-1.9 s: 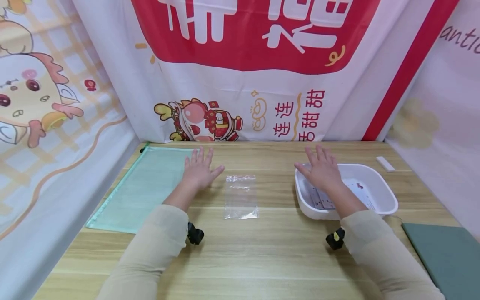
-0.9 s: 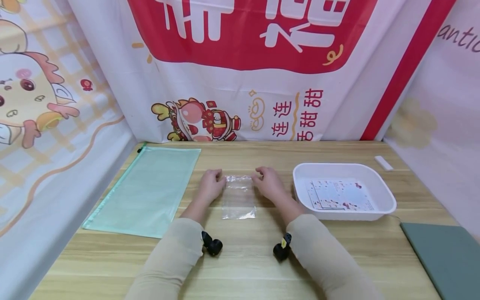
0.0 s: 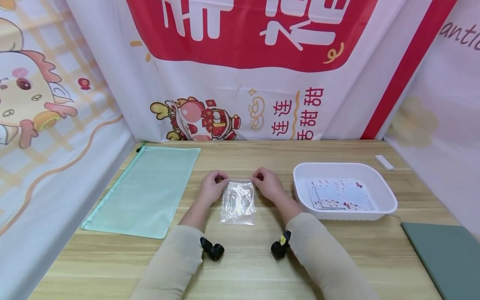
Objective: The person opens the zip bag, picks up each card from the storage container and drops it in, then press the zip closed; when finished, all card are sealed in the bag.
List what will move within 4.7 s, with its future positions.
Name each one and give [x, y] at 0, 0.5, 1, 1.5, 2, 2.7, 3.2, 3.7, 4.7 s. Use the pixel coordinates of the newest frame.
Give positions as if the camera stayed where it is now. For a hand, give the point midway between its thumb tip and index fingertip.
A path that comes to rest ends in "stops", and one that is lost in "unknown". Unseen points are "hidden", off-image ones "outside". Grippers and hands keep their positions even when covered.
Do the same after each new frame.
small clear zip bag: [239, 202] [239, 201] [241, 195] [241, 187] [243, 182] [244, 180] [245, 180] [247, 181] [247, 184]
left hand: [225, 179] [229, 172] [231, 169] [239, 168] [241, 166] [242, 164] [245, 165] stops

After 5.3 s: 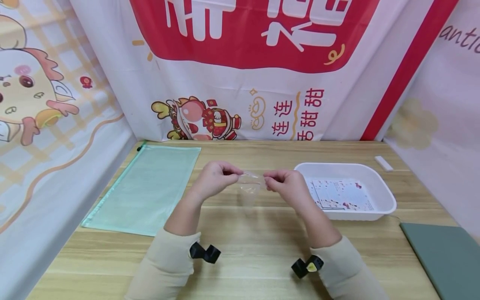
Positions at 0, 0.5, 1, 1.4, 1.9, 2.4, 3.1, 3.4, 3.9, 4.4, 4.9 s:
white card with red decorations: [353, 194] [353, 194] [353, 194] [353, 194] [353, 194] [353, 194] [353, 194] [353, 194] [343, 194] [345, 191] [337, 171]
left hand: [237, 175] [241, 170] [252, 180] [252, 179] [250, 182] [248, 182] stops
right hand: [260, 178] [258, 181] [260, 177] [261, 176] [253, 182] [254, 182] [331, 169] [343, 183] [340, 187] [340, 180] [336, 159]

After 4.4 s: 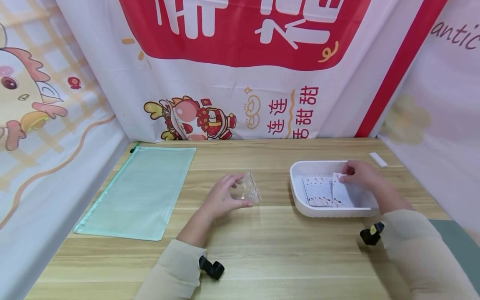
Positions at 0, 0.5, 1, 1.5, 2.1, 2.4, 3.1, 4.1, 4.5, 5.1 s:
white card with red decorations: [342, 189] [334, 170] [288, 169] [271, 185] [261, 184] [256, 185] [247, 186] [238, 191] stops
right hand: [336, 178] [332, 157] [304, 160] [285, 175] [272, 175] [267, 175] [258, 180] [261, 180] [313, 167] [331, 185]

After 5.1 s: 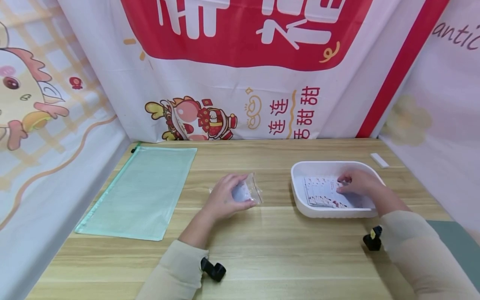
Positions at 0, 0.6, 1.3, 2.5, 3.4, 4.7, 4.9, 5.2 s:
white card with red decorations: [341, 193] [346, 192] [348, 177] [273, 187] [253, 190] [242, 193] stops
right hand: [332, 185] [337, 181] [340, 158] [287, 175] [264, 179] [252, 189] [266, 180] [301, 168]

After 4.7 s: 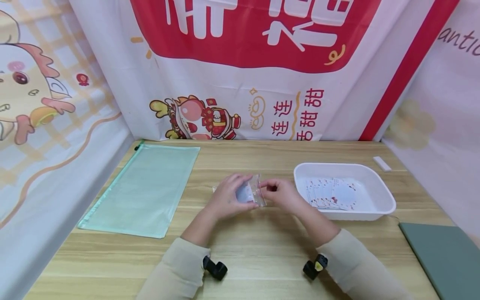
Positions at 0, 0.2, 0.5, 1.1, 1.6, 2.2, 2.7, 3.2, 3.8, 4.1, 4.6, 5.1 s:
white card with red bows: [341, 194] [341, 194] [341, 194] [341, 195] [341, 192] [330, 164] [290, 174] [277, 186] [266, 185] [258, 188] [254, 189] [247, 192]
right hand: [255, 189] [269, 181] [305, 169] [336, 183] [340, 181] [341, 160] [306, 167] [291, 178] [277, 176] [268, 180] [264, 184] [251, 192]

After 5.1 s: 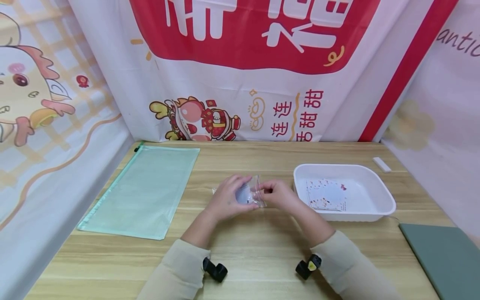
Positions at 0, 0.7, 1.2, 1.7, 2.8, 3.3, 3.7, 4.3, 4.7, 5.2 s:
white card with pink border: [331, 195] [331, 195] [331, 195] [332, 195] [331, 185] [317, 166] [288, 181] [269, 185] [267, 185] [257, 189]
right hand: [251, 193] [300, 172] [328, 179] [331, 185] [335, 176] [331, 164] [303, 174] [284, 178] [281, 179] [269, 186]

